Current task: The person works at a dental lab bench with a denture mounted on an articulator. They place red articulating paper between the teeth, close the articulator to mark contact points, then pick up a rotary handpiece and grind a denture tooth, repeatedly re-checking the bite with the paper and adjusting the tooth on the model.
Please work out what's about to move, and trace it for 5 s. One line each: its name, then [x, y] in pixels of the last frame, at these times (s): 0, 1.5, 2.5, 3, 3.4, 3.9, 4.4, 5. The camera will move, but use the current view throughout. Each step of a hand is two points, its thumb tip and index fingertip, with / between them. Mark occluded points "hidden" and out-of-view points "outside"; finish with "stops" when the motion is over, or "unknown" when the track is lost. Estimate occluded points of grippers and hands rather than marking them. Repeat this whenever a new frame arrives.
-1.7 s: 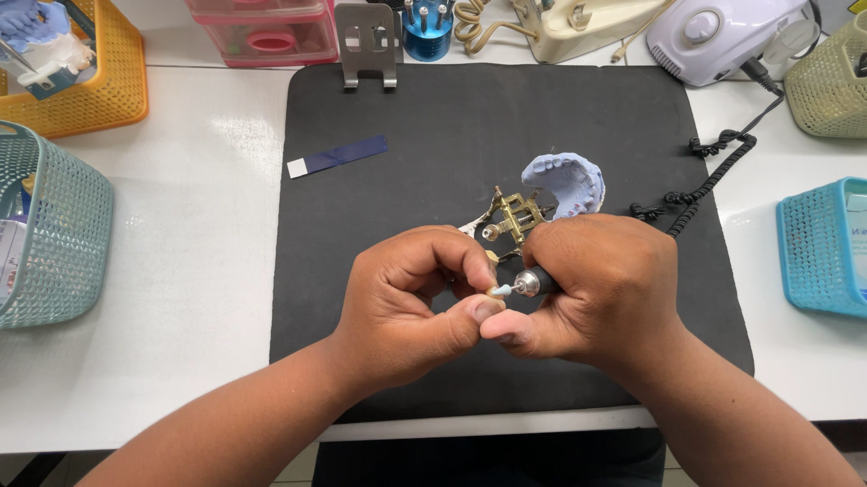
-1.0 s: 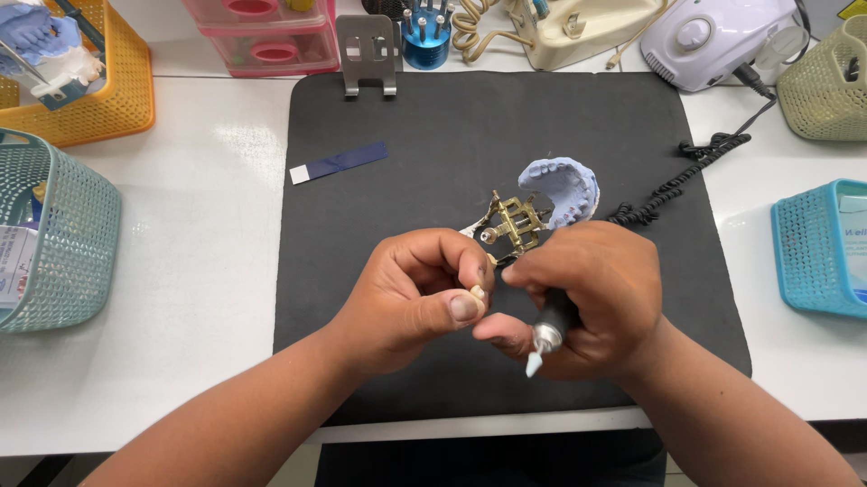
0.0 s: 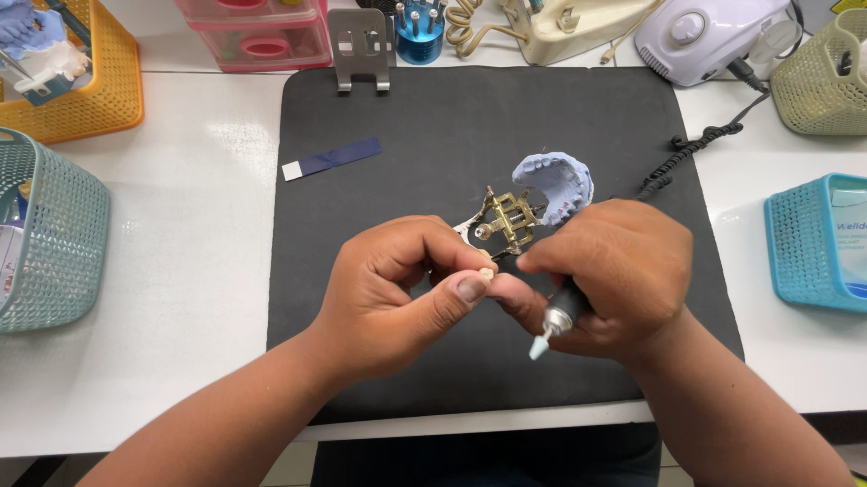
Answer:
black rotary handpiece: [565, 310] [554, 279] [548, 281] [552, 277] [544, 277] [542, 268] [597, 231] [649, 144]
small ivory denture tooth: [486, 275] [503, 305] [498, 303] [498, 301] [495, 298] [495, 296] hidden hidden
left hand: [482, 287]/[481, 283] [498, 319]/[488, 313] [493, 316]/[481, 310] [493, 311]/[484, 304] [491, 309]/[482, 304] [488, 302]/[477, 297] [444, 237]/[437, 234] [450, 232]/[459, 216]
right hand: [480, 277]/[539, 261] [477, 306]/[585, 270] [475, 309]/[580, 270] [475, 303]/[585, 270] [473, 302]/[590, 272] [471, 292]/[584, 264] [540, 193]/[568, 194] [610, 119]/[615, 141]

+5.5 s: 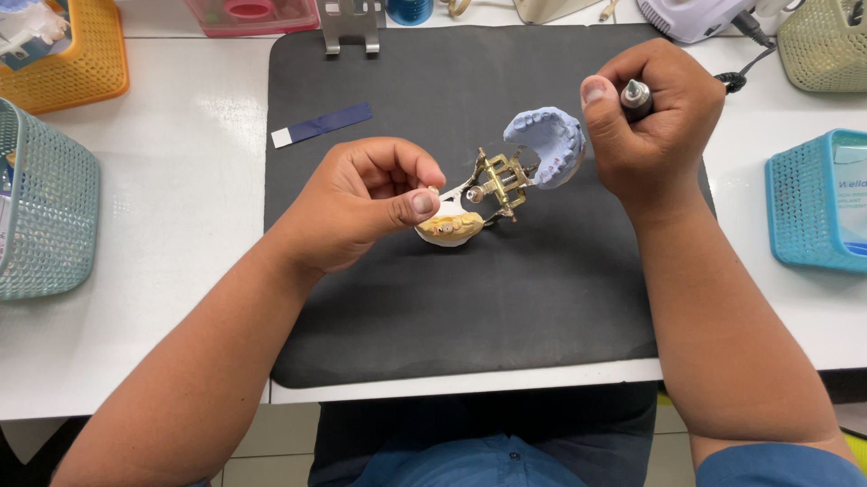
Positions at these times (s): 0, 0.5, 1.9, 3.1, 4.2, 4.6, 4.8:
black rotary handpiece: [635, 101] [627, 102] [623, 103] [622, 102] [567, 218] [560, 200] [566, 203]
small ivory denture tooth: [432, 192] [446, 226] [448, 233] [445, 229] [475, 225] [490, 224] [492, 224]
left hand: [430, 199]/[436, 187] [437, 228]/[439, 217] [437, 236]/[434, 230] [440, 248]/[433, 221] [473, 245]/[468, 234] [476, 236]/[469, 217] [482, 241]/[478, 211]
right hand: [596, 77]/[604, 101] [584, 81]/[596, 107] [586, 87]/[592, 112] [585, 89]/[593, 114] [511, 237]/[501, 238] [508, 214]/[494, 223] [517, 210]/[498, 223]

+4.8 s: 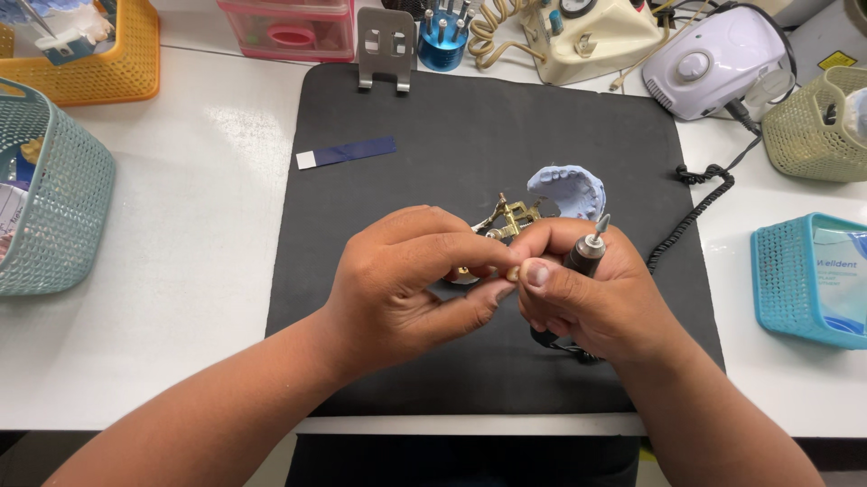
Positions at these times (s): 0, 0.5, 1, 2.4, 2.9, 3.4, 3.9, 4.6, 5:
black rotary handpiece: [583, 261] [566, 309] [551, 309] [549, 306] [549, 309] [543, 309] [543, 309] [552, 304] [547, 312]
small ivory denture tooth: [513, 273] [504, 308] [501, 318] [501, 314] [499, 321] [500, 321] [500, 322] [502, 323] [502, 331]
left hand: [505, 289]/[506, 262] [500, 330]/[495, 299] [496, 340]/[489, 314] [496, 336]/[489, 310] [499, 326]/[490, 307] [505, 325]/[491, 310] [505, 329]/[493, 310] [503, 331]/[492, 313] [506, 347]/[493, 322]
right hand: [536, 262]/[514, 271] [496, 346]/[564, 300] [480, 352]/[573, 305] [482, 348]/[574, 306] [482, 345]/[564, 306] [482, 349]/[562, 306] [482, 348]/[557, 306] [484, 350]/[563, 301] [484, 356]/[563, 306]

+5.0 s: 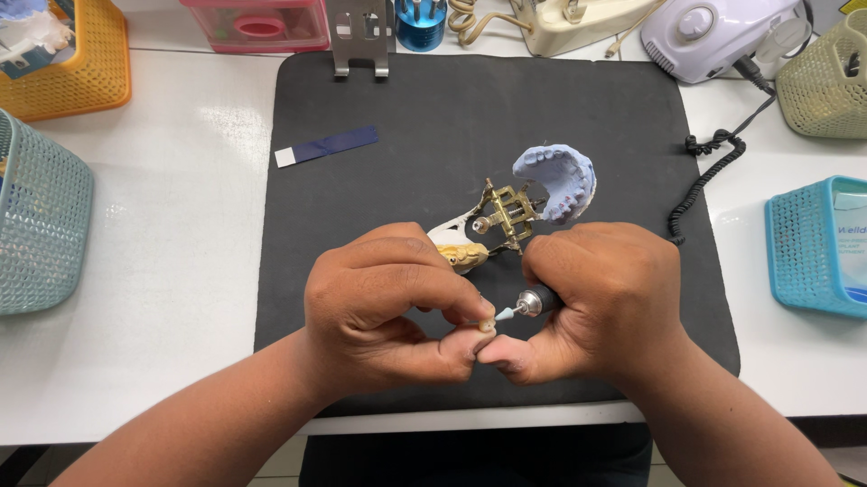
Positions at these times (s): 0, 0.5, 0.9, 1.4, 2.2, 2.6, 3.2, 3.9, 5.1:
small ivory denture tooth: [486, 325] [484, 320] [484, 319] [487, 318] [487, 319] [488, 319] [490, 316] [490, 315] [494, 309]
left hand: [492, 341]/[476, 316] [491, 337]/[474, 312] [489, 333]/[474, 313] [486, 333]/[475, 313] [489, 336]/[477, 315] [489, 335]/[477, 312] [491, 331]/[479, 310] [490, 326]/[479, 306] [490, 312]/[481, 301]

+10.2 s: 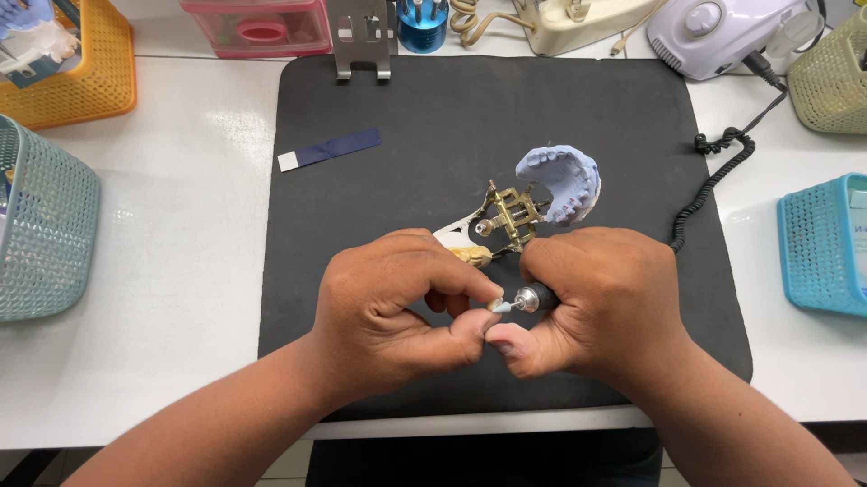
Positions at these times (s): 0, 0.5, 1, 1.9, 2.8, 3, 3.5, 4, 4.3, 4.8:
black rotary handpiece: [536, 298] [538, 290] [536, 294] [533, 286] [687, 126] [620, 129] [611, 145] [621, 148] stops
small ivory denture tooth: [494, 306] [493, 303] [493, 306] [489, 292] [453, 260] stops
left hand: [489, 319]/[481, 299] [488, 314]/[480, 298] [488, 314]/[481, 298] [484, 303]/[476, 281] [444, 271]/[440, 258] stops
right hand: [475, 341]/[555, 292] [476, 337]/[558, 292] [476, 341]/[558, 292] [479, 328]/[555, 283] [651, 108]/[656, 157] [615, 137]/[634, 127] [603, 150]/[623, 131] [581, 132]/[589, 132] [589, 133]/[594, 140] [590, 133]/[594, 140]

